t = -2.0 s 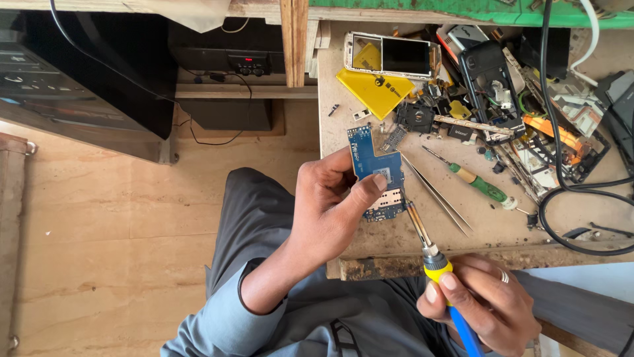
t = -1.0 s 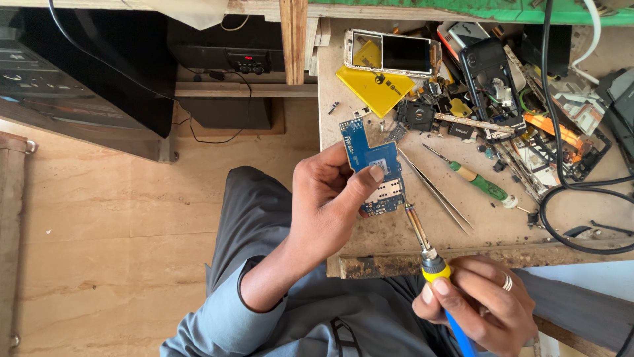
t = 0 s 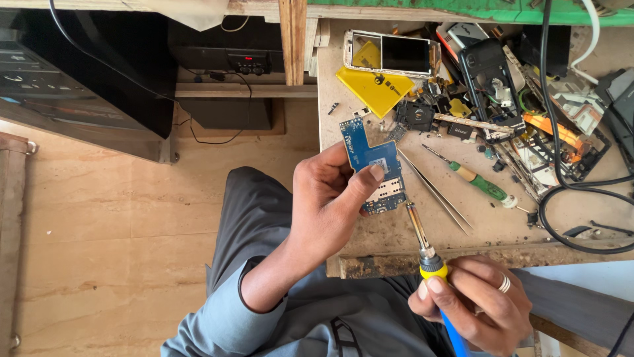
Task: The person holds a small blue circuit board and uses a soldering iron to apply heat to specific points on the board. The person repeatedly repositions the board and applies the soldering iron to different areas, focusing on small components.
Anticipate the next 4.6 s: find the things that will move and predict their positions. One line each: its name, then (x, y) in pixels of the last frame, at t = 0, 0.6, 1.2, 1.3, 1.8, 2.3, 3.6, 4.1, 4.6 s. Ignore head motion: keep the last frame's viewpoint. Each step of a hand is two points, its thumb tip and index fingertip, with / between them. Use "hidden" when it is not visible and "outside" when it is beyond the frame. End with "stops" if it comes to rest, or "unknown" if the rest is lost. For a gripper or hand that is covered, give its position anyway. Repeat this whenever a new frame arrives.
blue and yellow soldering iron: (434, 272) (434, 271) (446, 275) (447, 275) (468, 273) (462, 276) (456, 281) stops
left hand: (379, 168)/(386, 165) (379, 168)/(386, 165) (380, 169)/(388, 163) (381, 170)/(389, 166) (383, 173)/(389, 173) (383, 172)/(389, 167) (387, 177)/(393, 176) stops
right hand: (431, 274)/(434, 277) (431, 274)/(436, 279) (441, 279)/(455, 282) (441, 277)/(458, 279) (463, 296)/(479, 284) (439, 285)/(471, 279) (463, 292)/(481, 279) stops

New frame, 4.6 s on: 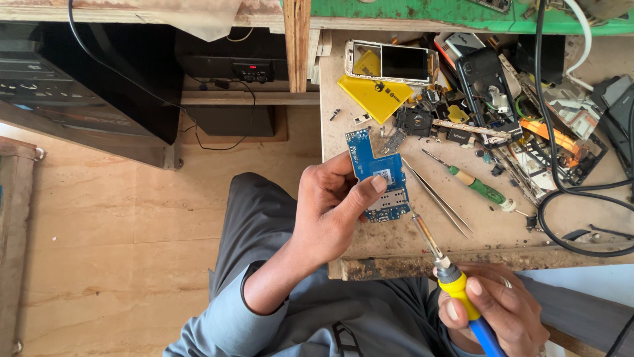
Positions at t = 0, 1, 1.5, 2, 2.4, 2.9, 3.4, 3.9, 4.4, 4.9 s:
blue and yellow soldering iron: (454, 283) (449, 280) (448, 280) (449, 280) (447, 279) (461, 282) (475, 274) (442, 268) stops
right hand: (462, 296)/(481, 281) (450, 291)/(472, 274) (454, 291)/(474, 277) (454, 290)/(473, 276) (456, 292)/(472, 278) (463, 296)/(493, 281) (466, 276)/(503, 273) (436, 272)/(455, 267) (435, 272)/(454, 265) (439, 269)/(457, 261)

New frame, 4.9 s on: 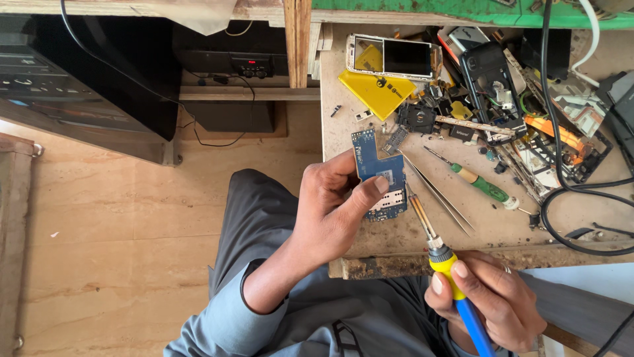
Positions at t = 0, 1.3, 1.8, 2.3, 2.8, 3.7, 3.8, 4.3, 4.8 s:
blue and yellow soldering iron: (444, 264) (451, 275) (446, 272) (445, 271) (445, 270) (445, 270) (445, 270) (472, 278) (470, 268)
right hand: (442, 268)/(461, 260) (458, 284)/(480, 274) (451, 276)/(472, 267) (451, 276)/(471, 266) (450, 274)/(472, 264) (449, 277)/(471, 265) (449, 274)/(470, 264) (467, 285)/(492, 273) (445, 268)/(481, 276)

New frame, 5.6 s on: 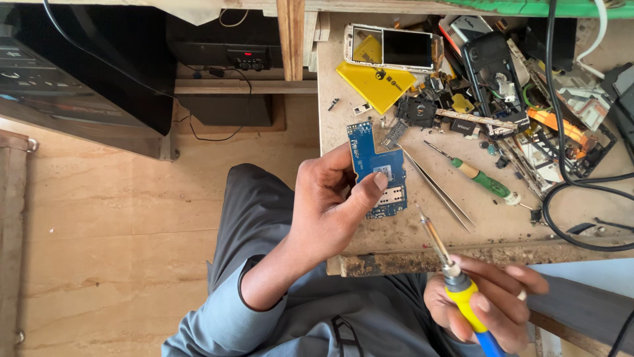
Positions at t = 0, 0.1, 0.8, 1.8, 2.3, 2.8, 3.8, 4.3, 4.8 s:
small blue circuit board: (377, 170) (377, 169) (377, 170) (377, 169) (379, 173) (384, 179) (396, 189) (400, 188) (406, 194)
blue and yellow soldering iron: (462, 292) (454, 285) (449, 282) (447, 281) (462, 290) (467, 291) (534, 290) (528, 291) (527, 282)
left hand: (382, 178)/(387, 177) (382, 178)/(388, 174) (383, 177)/(389, 172) (384, 177)/(388, 172) (382, 180)/(390, 176) (387, 188)/(392, 182) (399, 198)/(385, 193) (404, 198)/(401, 190) (407, 211)/(406, 143)
right hand: (463, 319)/(485, 301) (462, 326)/(479, 304) (450, 309)/(465, 288) (450, 314)/(467, 294) (465, 328)/(485, 305) (471, 327)/(490, 304) (532, 319)/(553, 301) (548, 347)/(552, 298) (555, 326)/(551, 286)

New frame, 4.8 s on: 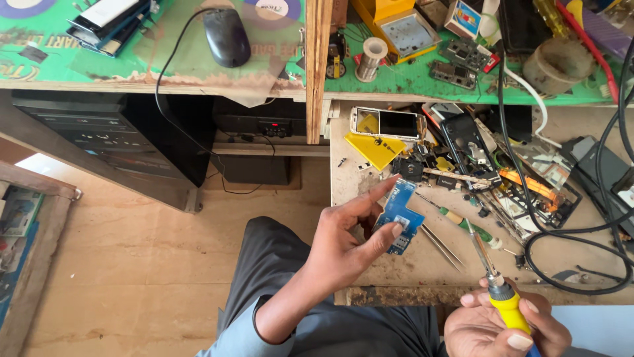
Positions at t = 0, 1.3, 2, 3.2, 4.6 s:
small blue circuit board: (398, 217) (392, 237) (393, 237) (389, 230) (388, 230)
blue and yellow soldering iron: (506, 300) (507, 285) (500, 282) (471, 299) (465, 296)
left hand: (399, 230)/(397, 180) (393, 260)/(398, 215) (396, 261)/(400, 213) (388, 252)/(396, 220) (390, 250)/(394, 219)
right hand: (531, 336)/(528, 305) (529, 319)/(530, 291) (518, 304)/(515, 281) (491, 313)/(492, 297) (481, 303)/(482, 290)

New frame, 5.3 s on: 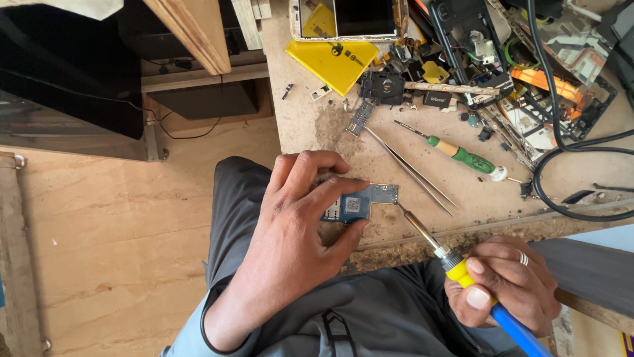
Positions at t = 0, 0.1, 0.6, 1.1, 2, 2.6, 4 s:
blue and yellow soldering iron: (460, 270) (459, 271) (459, 270) (461, 270) (469, 264) (485, 266) (496, 258)
right hand: (480, 280)/(482, 261) (480, 284)/(486, 264) (483, 283)/(487, 264) (488, 281)/(490, 262) (501, 271)/(505, 256) (520, 286)/(531, 263) (517, 254)/(468, 247)

